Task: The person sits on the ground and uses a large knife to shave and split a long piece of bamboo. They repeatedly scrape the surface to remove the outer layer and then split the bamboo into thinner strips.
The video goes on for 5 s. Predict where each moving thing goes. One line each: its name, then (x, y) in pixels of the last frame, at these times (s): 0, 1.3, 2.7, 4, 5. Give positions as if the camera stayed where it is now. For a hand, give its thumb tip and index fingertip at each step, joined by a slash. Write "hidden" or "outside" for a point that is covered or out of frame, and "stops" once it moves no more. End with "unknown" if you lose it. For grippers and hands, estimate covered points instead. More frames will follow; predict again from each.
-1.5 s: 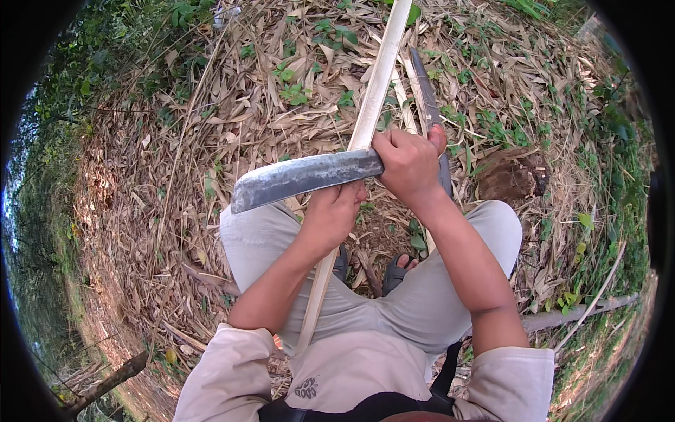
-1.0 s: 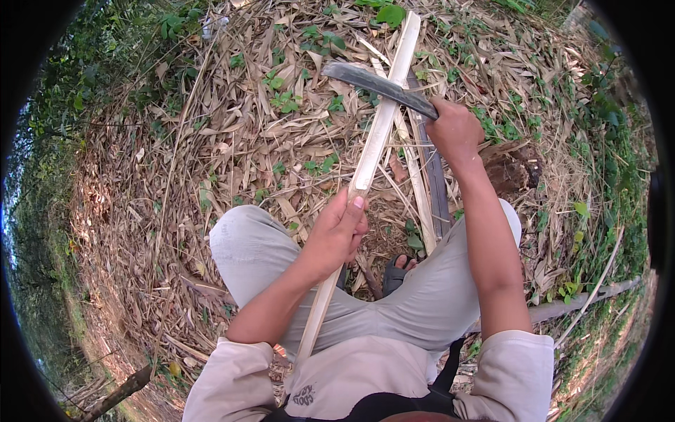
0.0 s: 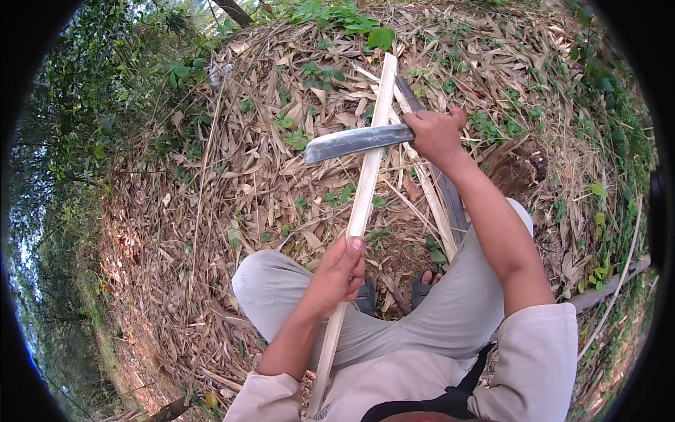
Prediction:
large knife with a reddish wooden handle: (385, 135) (343, 209) (399, 107) (482, 67) (345, 226)
long pale bamboo strip: (356, 227) (348, 208) (368, 229) (405, 268) (348, 212)
left hand: (357, 239)/(359, 258) (341, 225)/(354, 240) (360, 233)/(374, 257) (389, 277)/(397, 302) (353, 230)/(362, 242)
right hand: (415, 123)/(415, 120) (376, 192)/(376, 187) (407, 127)/(410, 127) (463, 84)/(461, 88) (370, 203)/(371, 202)

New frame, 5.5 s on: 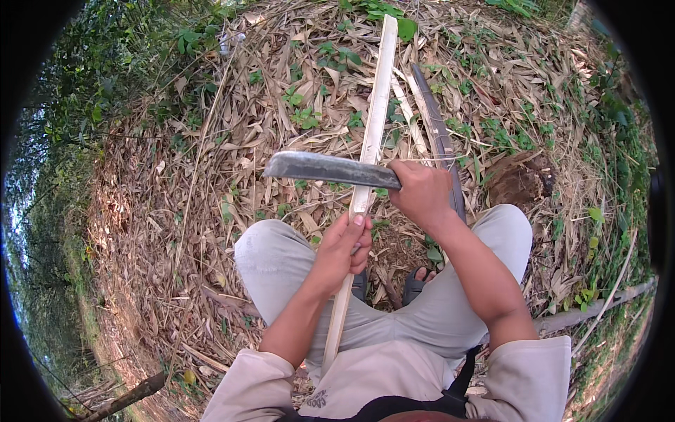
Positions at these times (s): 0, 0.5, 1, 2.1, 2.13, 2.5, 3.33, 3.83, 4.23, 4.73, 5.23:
large knife with a reddish wooden handle: (364, 175) (360, 193) (406, 118) (395, 138) (397, 137) (399, 124) (393, 120) (435, 125) (452, 122) (488, 115) (478, 112)
long pale bamboo strip: (361, 200) (365, 201) (361, 247) (322, 245) (316, 240) (146, 93) hidden (273, 173) (333, 226) (395, 194) (379, 155)
left hand: (359, 214)/(369, 227) (362, 223)/(370, 235) (356, 258)/(361, 269) (318, 257)/(328, 272) (312, 248)/(323, 265) (156, 105)/(178, 118) unknown
right hand: (394, 182)/(395, 174) (402, 172)/(403, 167) (419, 143)/(418, 137) (400, 158)/(398, 162) (399, 158)/(397, 163) (391, 148)/(383, 157) (369, 152)/(369, 135) (412, 109)/(408, 122) (426, 108)/(425, 118) (468, 101)/(456, 106) (458, 121)/(447, 135)

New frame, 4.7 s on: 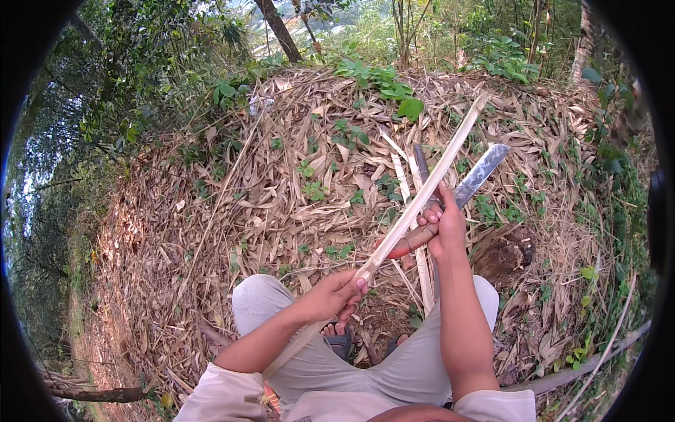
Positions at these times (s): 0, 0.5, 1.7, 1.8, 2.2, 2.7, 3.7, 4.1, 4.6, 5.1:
large knife with a reddish wooden handle: (461, 196) (452, 194) (349, 248) (349, 251) (350, 273) (331, 247) (364, 243) (341, 274) (358, 265) (360, 255)
long pale bamboo strip: (371, 266) (363, 232) (344, 229) (348, 234) (357, 248) (311, 223) (362, 257) (364, 253) (365, 242) (360, 240)
left hand: (364, 281)/(365, 295) (361, 247)/(367, 259) (344, 260)/(353, 272) (347, 264)/(357, 277) (353, 280)/(361, 287) (304, 246)/(317, 251) (358, 267)/(373, 263) (347, 283)/(366, 291) (359, 276)/(376, 288) (359, 270)/(362, 282)
right hand: (443, 185)/(433, 190) (434, 203)/(425, 215) (365, 260)/(372, 250) (365, 266)/(372, 256) (371, 276)/(377, 265) (344, 273)/(356, 270) (363, 263)/(393, 258) (341, 290)/(382, 270) (353, 282)/(395, 253) (360, 272)/(397, 264)

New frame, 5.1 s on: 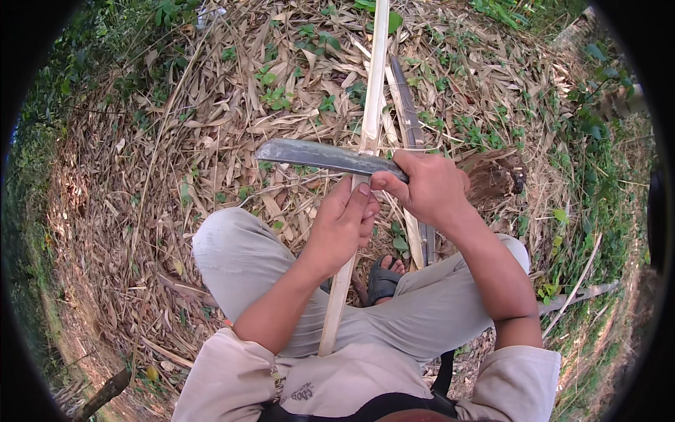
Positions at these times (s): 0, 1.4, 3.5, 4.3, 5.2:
large knife with a reddish wooden handle: (364, 165) (374, 173) (505, 209) (581, 245) (565, 201)
long pale bamboo strip: (369, 145) (183, 122) (468, 74) (622, 142) hidden
left hand: (368, 183)/(372, 198) (74, 107)/(114, 103) unknown
right hand: (369, 185)/(407, 176) (365, 189)/(364, 179) (502, 253)/(494, 210) (566, 256)/(583, 230) (550, 217)/(566, 198)

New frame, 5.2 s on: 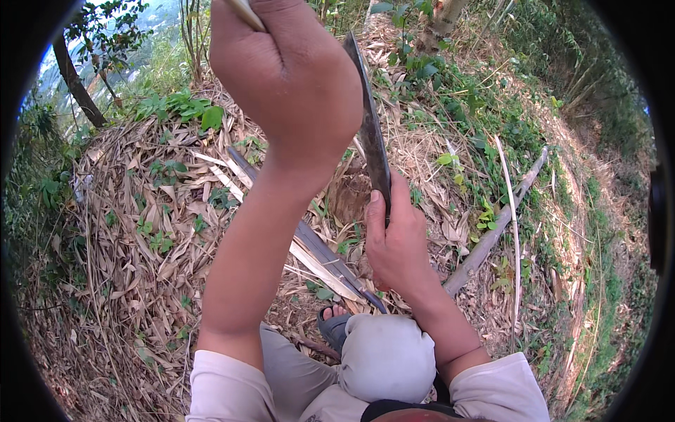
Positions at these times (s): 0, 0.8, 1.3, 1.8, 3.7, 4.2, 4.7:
large knife with a reddish wooden handle: (379, 169) (380, 153) (399, 145) (385, 149) (316, 146) (325, 164) (334, 183)
long pale bamboo strip: (253, 19) (236, 28) (256, 20) (243, 22) hidden hidden (317, 151)
left hand: outside/(302, 12) outside/(270, 24) outside/(294, 13) outside/(295, 15) unknown
right hand: (374, 193)/(379, 166) (373, 189)/(379, 167) (368, 205)/(377, 176) (378, 193)/(376, 174) (323, 195)/(334, 195) (327, 204)/(328, 212) (334, 213)/(339, 221)

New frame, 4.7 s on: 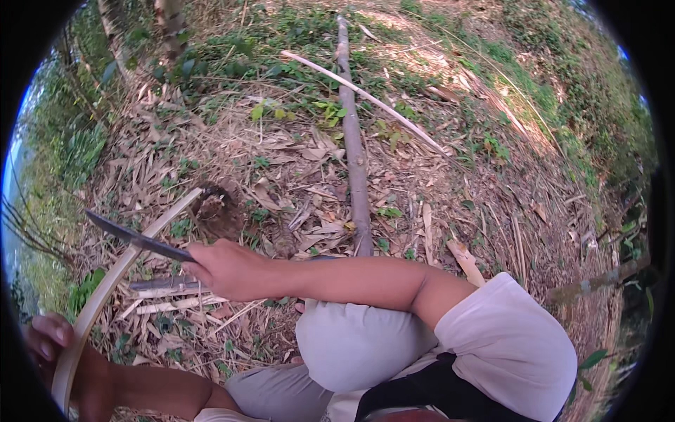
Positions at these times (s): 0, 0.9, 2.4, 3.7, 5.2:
large knife with a reddish wooden handle: (169, 251) (173, 228) (161, 227) (162, 202) (251, 211)
long pale bamboo strip: (111, 280) hidden (88, 362) (78, 347) (82, 306)
right hand: (190, 268)/(201, 266) (190, 244)/(199, 239) (181, 240)/(191, 245) (188, 240)/(179, 238) (257, 227)/(255, 220)

